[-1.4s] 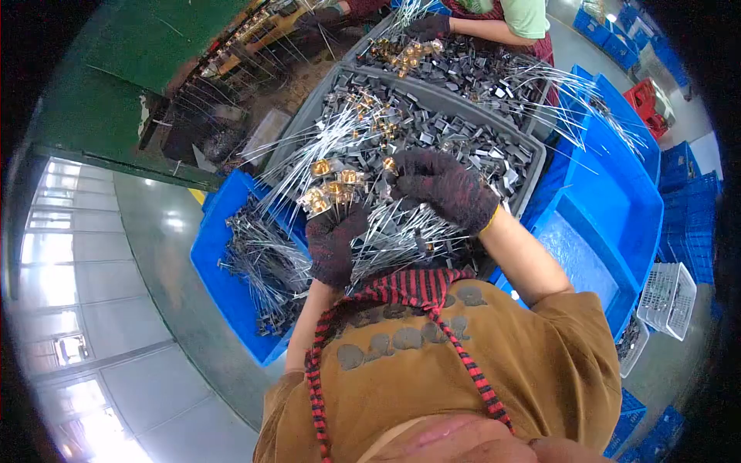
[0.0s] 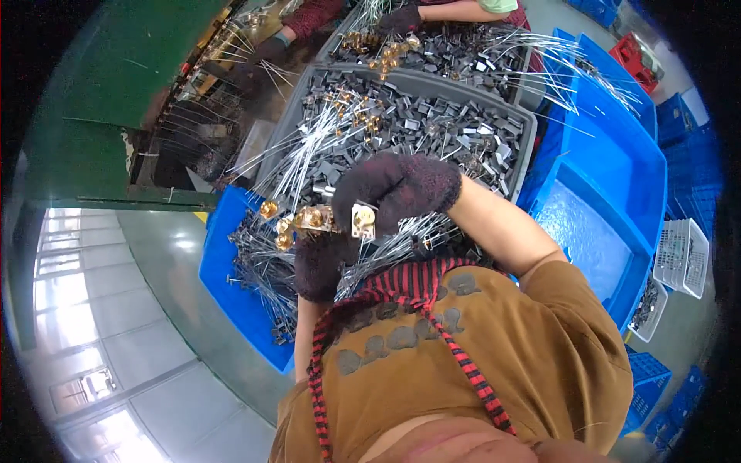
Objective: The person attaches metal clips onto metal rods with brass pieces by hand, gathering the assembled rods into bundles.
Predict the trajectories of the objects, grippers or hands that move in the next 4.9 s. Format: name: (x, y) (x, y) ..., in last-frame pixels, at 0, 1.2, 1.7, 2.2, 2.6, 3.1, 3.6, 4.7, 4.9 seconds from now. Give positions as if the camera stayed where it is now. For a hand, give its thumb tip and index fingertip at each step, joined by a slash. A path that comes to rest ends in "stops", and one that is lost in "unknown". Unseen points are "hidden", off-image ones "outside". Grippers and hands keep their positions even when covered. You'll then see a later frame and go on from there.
bundle of metal rods with brass heads: (303, 222) (342, 191) (334, 193) (332, 186) (333, 189) (335, 188) (333, 187) (343, 194) (346, 193)
metal rod with brass head: hidden (386, 182) (374, 176) (367, 165) (369, 166) (371, 166) (370, 167) (404, 201) hidden
left hand: (342, 245)/(338, 230) (369, 205)/(371, 200) (366, 216)/(361, 199) (365, 207)/(360, 190) (363, 208)/(362, 196) (359, 208)/(361, 196) (362, 208)/(357, 196) (370, 219)/(372, 209) (373, 216)/(376, 207)
right hand: (377, 232)/(351, 221) (414, 100)/(416, 91) (447, 102)/(451, 91) (434, 110)/(437, 108) (399, 179)/(387, 172) (373, 182)/(371, 179) (371, 183)/(371, 180) (412, 212)/(402, 192) (410, 210)/(413, 200)

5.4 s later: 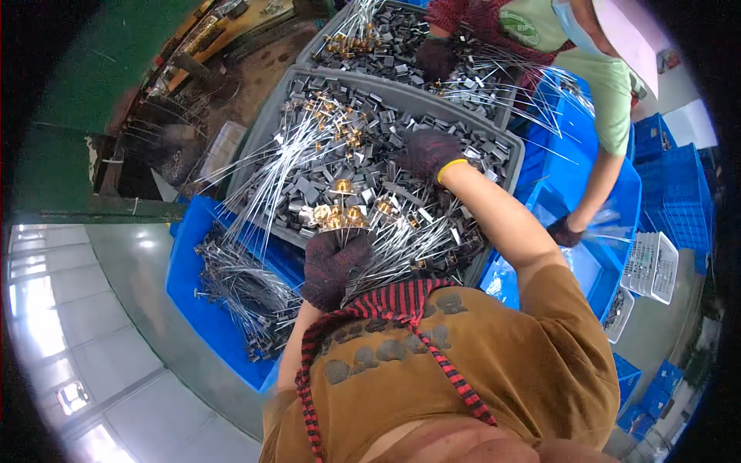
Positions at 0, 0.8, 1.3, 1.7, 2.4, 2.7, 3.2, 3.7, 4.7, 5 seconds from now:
bundle of metal rods with brass heads: (339, 216) (330, 218) (334, 214) (331, 212) (324, 209) (331, 205) (326, 201) (358, 213) (336, 204) (335, 203)
metal rod with brass head: (386, 210) (374, 207) (388, 208) (397, 209) (370, 220) (386, 220) hidden hidden hidden hidden
left hand: (363, 242)/(366, 237) (361, 239)/(363, 242) (360, 245)/(361, 231) (355, 248)/(358, 228) (355, 244)/(356, 230) (357, 243)/(361, 232) (347, 219)/(354, 218) (376, 244)/(377, 232) (356, 224)/(359, 210) (354, 227)/(361, 217)
right hand: (399, 151)/(408, 141) (416, 145)/(414, 138) (390, 224)/(375, 208) (416, 217)/(394, 199) (375, 232)/(356, 211) (377, 231)/(384, 213) (431, 154)/(434, 149) (382, 123)/(382, 117) (390, 116)/(382, 105) (394, 119)/(397, 125)

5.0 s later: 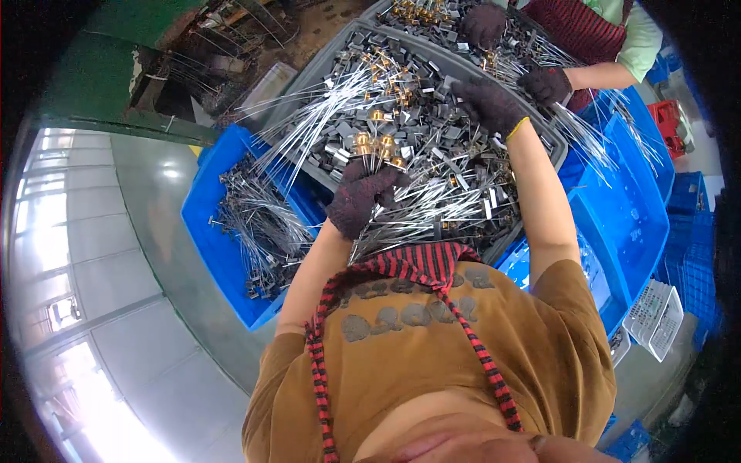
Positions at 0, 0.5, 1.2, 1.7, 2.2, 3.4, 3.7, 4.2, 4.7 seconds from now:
metal rod with brass head: hidden hidden hidden hidden hidden (400, 160) (403, 156) (407, 162) (415, 149)
left hand: (390, 175)/(399, 169) (389, 169)/(397, 165) (394, 174)/(402, 166) (394, 178)/(400, 182) (386, 177)/(392, 173) (389, 170)/(393, 160) (391, 167)/(395, 156) (395, 173)/(400, 159) (407, 184)/(413, 166)
right hand: (452, 87)/(454, 95) (427, 167)/(424, 156) (409, 175)/(407, 154) (420, 207)/(430, 204) (426, 40)/outside (445, 113)/(439, 101) (421, 188)/(418, 165) (408, 181)/(408, 159) (414, 176)/(413, 153)

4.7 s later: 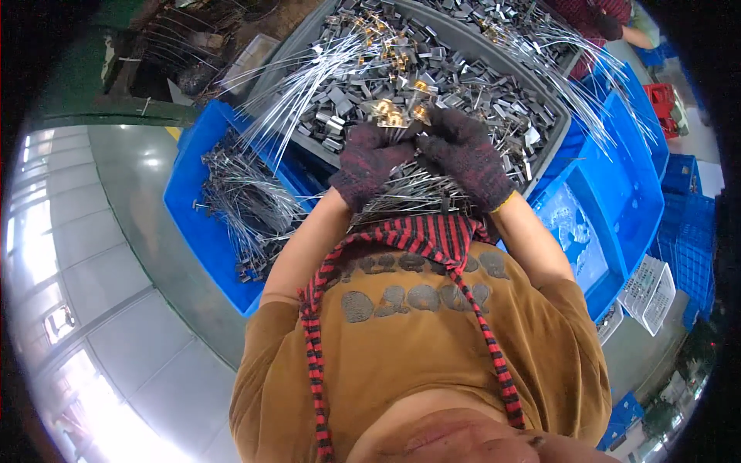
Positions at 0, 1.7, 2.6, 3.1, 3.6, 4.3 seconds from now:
bundle of metal rods with brass heads: (391, 115) (379, 116) (361, 110) (383, 114) stops
metal rod with brass head: (419, 113) (426, 123) (415, 141) (401, 170) hidden hidden
left hand: (411, 151)/(417, 132) (405, 141)/(407, 139) (390, 147)/(399, 130) (411, 154)/(425, 131) (396, 123)/(404, 136) (403, 129)/(408, 139)
right hand: (420, 143)/(416, 119) (429, 129)/(416, 119) (421, 154)/(399, 119) (410, 185)/(392, 155) (459, 134)/(456, 122) (464, 59)/(460, 50)

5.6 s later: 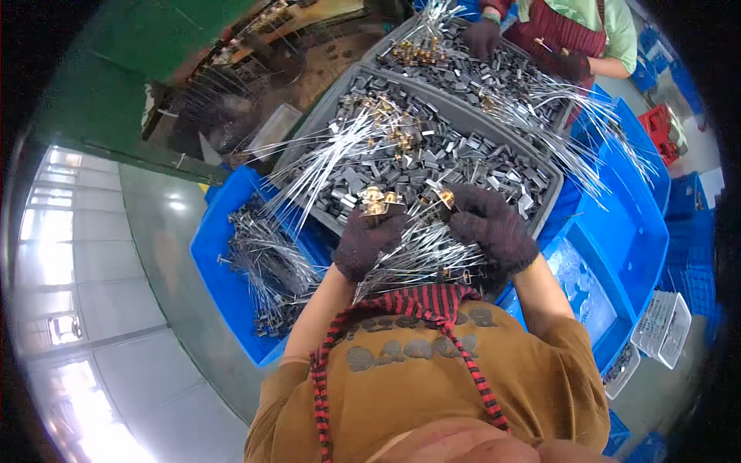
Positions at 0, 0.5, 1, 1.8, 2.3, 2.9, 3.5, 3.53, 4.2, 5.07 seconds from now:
bundle of metal rods with brass heads: (377, 201) (377, 206) (413, 216) (397, 206) (388, 200) (378, 189) (375, 203) (376, 203) (394, 200) (394, 200)
left hand: (403, 222)/(403, 214) (402, 227)/(405, 216) (423, 239)/(421, 225) (407, 219)/(415, 215) (407, 216)/(416, 203) (410, 207)/(410, 190) (405, 217)/(404, 200) (405, 217)/(404, 201) (422, 223)/(421, 205) (397, 213)/(406, 196)
right hand: (454, 219)/(440, 201) (443, 202)/(437, 186) (470, 231)/(474, 227) (483, 137)/(480, 129) (435, 224)/(427, 208) (422, 219)/(420, 201) (414, 221)/(415, 198) (416, 220)/(416, 198) (433, 205)/(430, 187) (463, 145)/(461, 146)

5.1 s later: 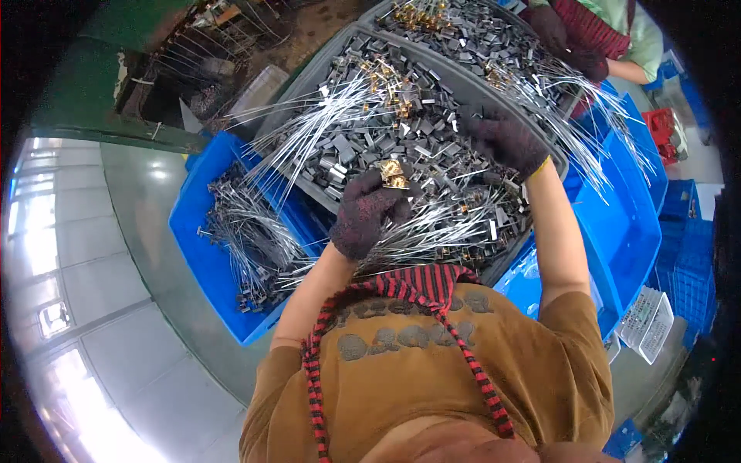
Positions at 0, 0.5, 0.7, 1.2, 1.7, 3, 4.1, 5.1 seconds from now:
bundle of metal rods with brass heads: (394, 175) (396, 180) (398, 185) (426, 192) (412, 172) (394, 181) (402, 184) hidden
left hand: (397, 190)/(406, 171) (403, 191)/(408, 188) (403, 195)/(410, 188) (418, 204)/(414, 200) (406, 181)/(417, 174) (399, 190)/(408, 181) (401, 197)/(406, 197) (383, 262)/(368, 207)
right hand: (473, 119)/(469, 119) (423, 208)/(415, 185) (418, 209)/(412, 188) (438, 203)/(442, 195) (462, 108)/(465, 103) (408, 196)/(396, 172) (416, 194)/(404, 173) (436, 240)/(416, 205)

